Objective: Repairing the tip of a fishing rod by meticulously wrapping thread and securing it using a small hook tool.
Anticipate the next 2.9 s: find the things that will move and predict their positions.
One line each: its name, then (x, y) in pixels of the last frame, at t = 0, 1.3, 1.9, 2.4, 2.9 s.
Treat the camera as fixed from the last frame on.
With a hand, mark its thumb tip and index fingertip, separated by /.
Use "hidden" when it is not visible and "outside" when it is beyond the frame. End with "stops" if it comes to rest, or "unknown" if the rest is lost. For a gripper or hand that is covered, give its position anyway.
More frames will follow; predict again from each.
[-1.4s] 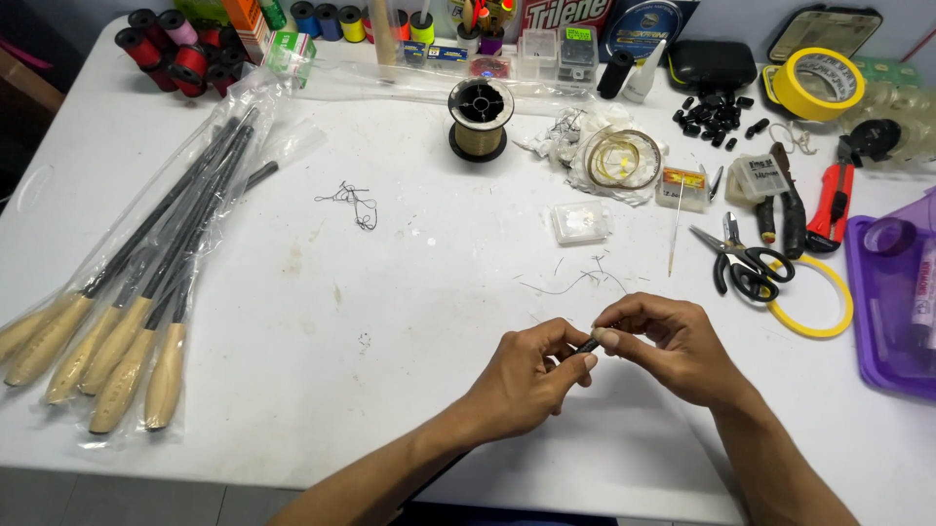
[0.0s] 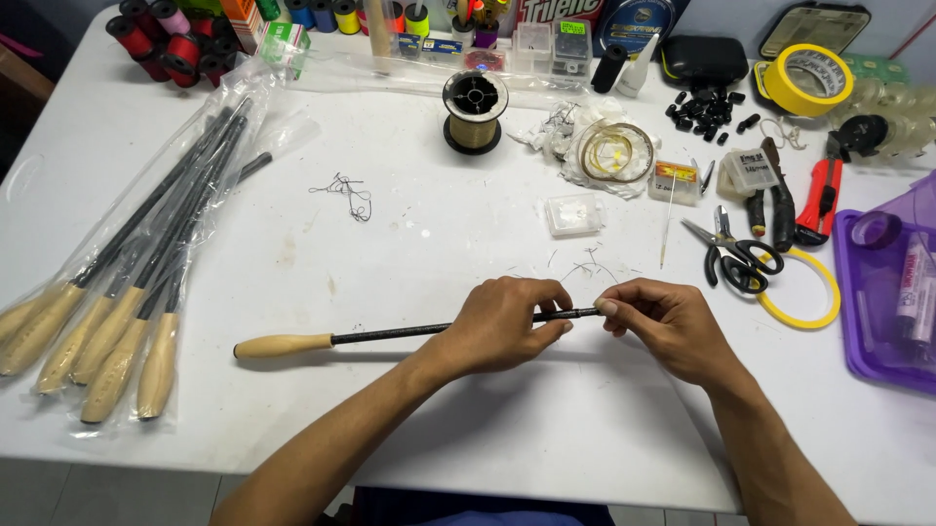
left hand: (562, 324)/(570, 306) (592, 322)/(587, 321) (584, 315)/(582, 305) (564, 321)/(567, 310) (561, 316)/(566, 306)
right hand: (606, 307)/(599, 305) (610, 310)/(605, 317) (607, 322)/(599, 305) (594, 322)/(584, 307) (591, 315)/(581, 298)

